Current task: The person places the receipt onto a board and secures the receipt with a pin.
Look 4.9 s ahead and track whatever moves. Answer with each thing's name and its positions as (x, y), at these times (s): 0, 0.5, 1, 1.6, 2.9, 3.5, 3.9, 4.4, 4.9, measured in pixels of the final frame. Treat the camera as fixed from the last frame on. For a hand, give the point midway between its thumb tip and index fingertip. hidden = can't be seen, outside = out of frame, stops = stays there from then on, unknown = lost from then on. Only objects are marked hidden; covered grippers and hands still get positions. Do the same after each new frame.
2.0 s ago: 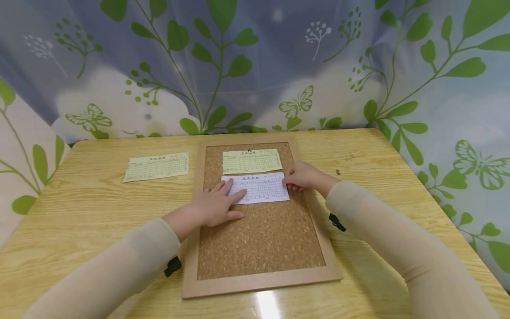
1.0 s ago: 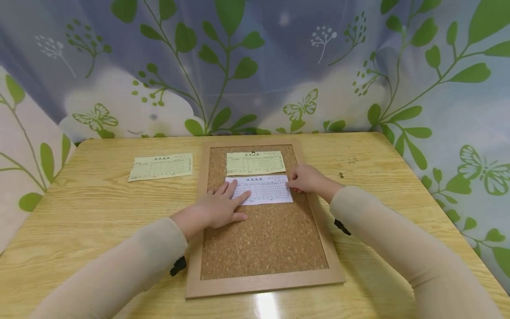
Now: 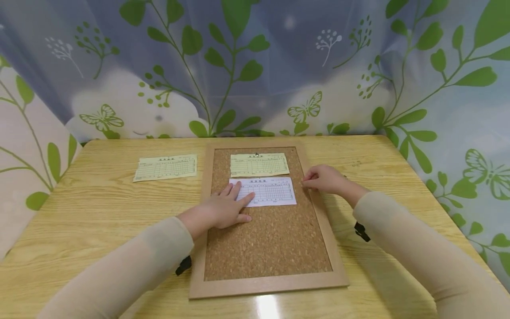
small metal pin: (345, 176) (345, 176) (345, 176) (345, 176) (345, 176) (344, 178) (342, 183) (340, 185) (336, 185)
right hand: (303, 183) (310, 181) (322, 177) (337, 170) (342, 180) (340, 181) (337, 182) (335, 184) (332, 184)

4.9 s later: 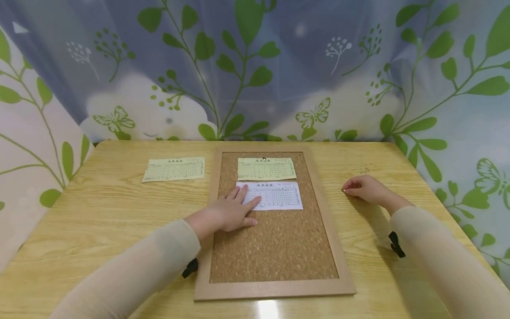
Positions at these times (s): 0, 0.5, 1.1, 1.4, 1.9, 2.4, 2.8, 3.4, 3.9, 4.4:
small metal pin: (343, 191) (343, 187) (331, 183) (323, 181) (312, 179) (298, 178) (292, 177) (292, 172) (284, 175) (273, 178)
right hand: (339, 190) (338, 186) (328, 181) (321, 179) (310, 178) (297, 177) (291, 176) (292, 171) (283, 175) (273, 176)

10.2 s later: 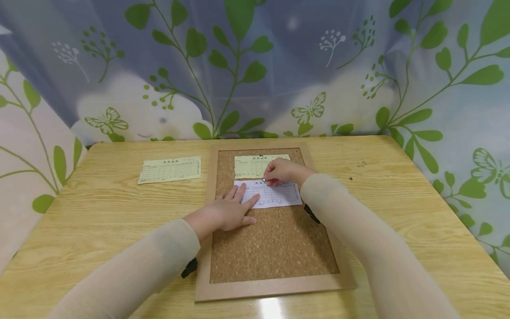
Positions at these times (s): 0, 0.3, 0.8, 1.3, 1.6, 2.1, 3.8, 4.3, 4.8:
right hand: (265, 178) (265, 177) (265, 187) stops

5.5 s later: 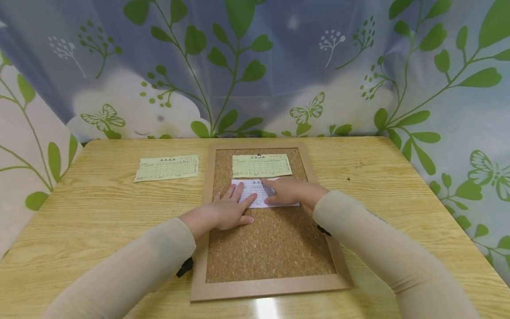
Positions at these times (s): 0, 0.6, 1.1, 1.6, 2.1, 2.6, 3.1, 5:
right hand: (262, 188) (266, 184) (268, 184) (269, 187) (262, 188) (227, 185) (206, 179) (198, 172)

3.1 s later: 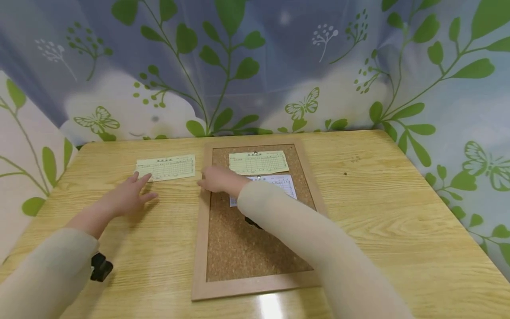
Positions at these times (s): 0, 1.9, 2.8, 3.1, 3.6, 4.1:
yellow paper receipt: (165, 168) (161, 171) (166, 175) (171, 174) (181, 182) (191, 188)
left hand: (161, 183) (141, 180) (150, 189) (152, 191) (157, 194) (165, 197)
right hand: (203, 178) (195, 171) (198, 172) (206, 170) (218, 176) (225, 181)

